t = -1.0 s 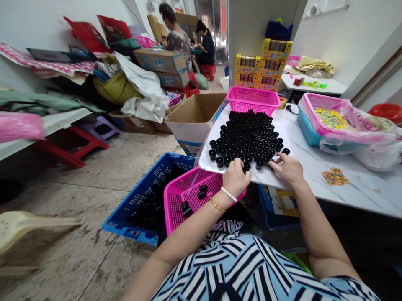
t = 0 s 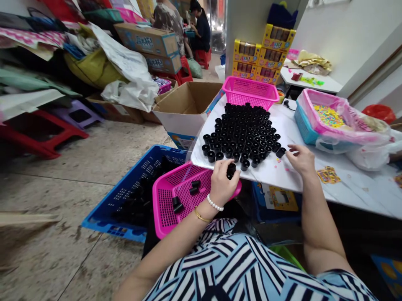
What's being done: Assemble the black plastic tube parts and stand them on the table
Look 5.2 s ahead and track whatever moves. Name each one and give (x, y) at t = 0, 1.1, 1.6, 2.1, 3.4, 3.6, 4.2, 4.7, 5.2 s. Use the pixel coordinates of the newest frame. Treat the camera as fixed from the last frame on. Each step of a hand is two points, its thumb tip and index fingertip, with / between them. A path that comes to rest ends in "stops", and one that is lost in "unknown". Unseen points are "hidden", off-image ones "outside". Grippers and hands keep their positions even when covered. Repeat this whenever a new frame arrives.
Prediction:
pink plastic basket: (185, 196) (185, 196) (185, 196) (199, 189) (191, 180) stops
black plastic tube: (245, 165) (237, 166) (264, 173) (251, 173) hidden hidden hidden hidden hidden
right hand: (287, 151)/(287, 147) (233, 177)/(232, 159) (262, 177)/(267, 163) (242, 194)/(236, 182) (182, 215)/(184, 200) stops

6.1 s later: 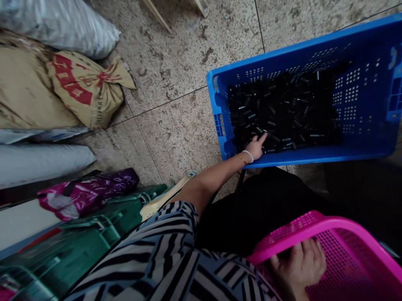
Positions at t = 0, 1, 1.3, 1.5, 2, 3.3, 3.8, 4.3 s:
pink plastic basket: (333, 263) (344, 273) (341, 269) (341, 266) (340, 261) (339, 264) (343, 265) (332, 248)
left hand: (263, 147)/(263, 136) (279, 137)/(282, 130) (287, 130)/(284, 125) (298, 134)/(298, 127) (294, 137)/(294, 135) (258, 138)/(257, 140) (274, 118)/(271, 116) (300, 143)/(299, 140)
right hand: (269, 243)/(293, 235) (276, 235)/(290, 227) (277, 233)/(291, 227) (279, 232)/(293, 226) (281, 235)/(292, 228) (278, 236)/(292, 229) (278, 236)/(293, 230) (282, 235)/(298, 228)

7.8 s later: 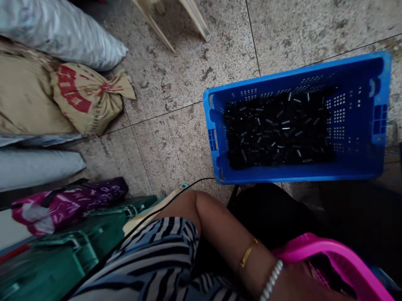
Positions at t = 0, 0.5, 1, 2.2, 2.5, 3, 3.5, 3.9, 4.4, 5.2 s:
pink plastic basket: hidden (324, 279) (325, 280) outside outside outside outside outside stops
black plastic tube: hidden hidden hidden hidden (282, 131) (215, 267) outside outside outside outside

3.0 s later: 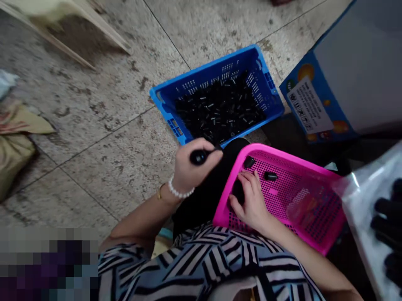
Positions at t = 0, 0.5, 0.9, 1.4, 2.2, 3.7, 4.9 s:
pink plastic basket: (283, 196) (304, 232) (295, 199) stops
black plastic tube: (200, 156) (245, 220) (255, 217) (260, 228) (279, 204) (258, 213) (272, 209)
short black plastic cap: hidden hidden hidden hidden (298, 227) (263, 199) hidden
left hand: (218, 150)/(214, 152) (251, 218)/(250, 213) (264, 228)/(261, 219) (261, 230)/(259, 217) (281, 202)/(283, 199) (268, 212)/(266, 200) (279, 217)/(281, 202)
right hand: (234, 196)/(236, 176) (294, 234)/(289, 224) (275, 247)/(275, 230) (266, 246)/(263, 230) (299, 233)/(300, 218) (261, 204)/(264, 196) (287, 218)/(287, 204)

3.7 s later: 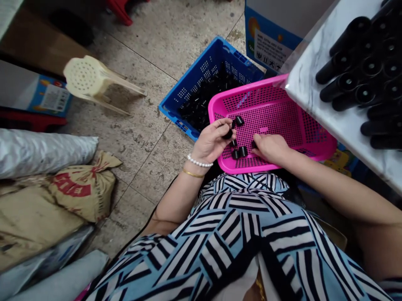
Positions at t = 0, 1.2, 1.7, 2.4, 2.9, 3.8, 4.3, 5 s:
black plastic tube: (227, 133) (247, 136) (245, 135) (211, 129) (213, 134) (227, 137) (233, 136) (247, 139)
left hand: (231, 128)/(231, 123) (255, 140)/(257, 130) (256, 135)/(254, 128) (210, 105)/(215, 109) (219, 115)/(222, 114) (238, 144)/(231, 129) (243, 141)/(237, 130) (249, 142)/(247, 133)
right hand: (253, 149)/(255, 143) (259, 136)/(257, 126) (254, 136)/(257, 130) (230, 154)/(229, 142) (233, 142)/(235, 129) (237, 134)/(233, 136) (242, 145)/(239, 146) (254, 136)/(245, 128)

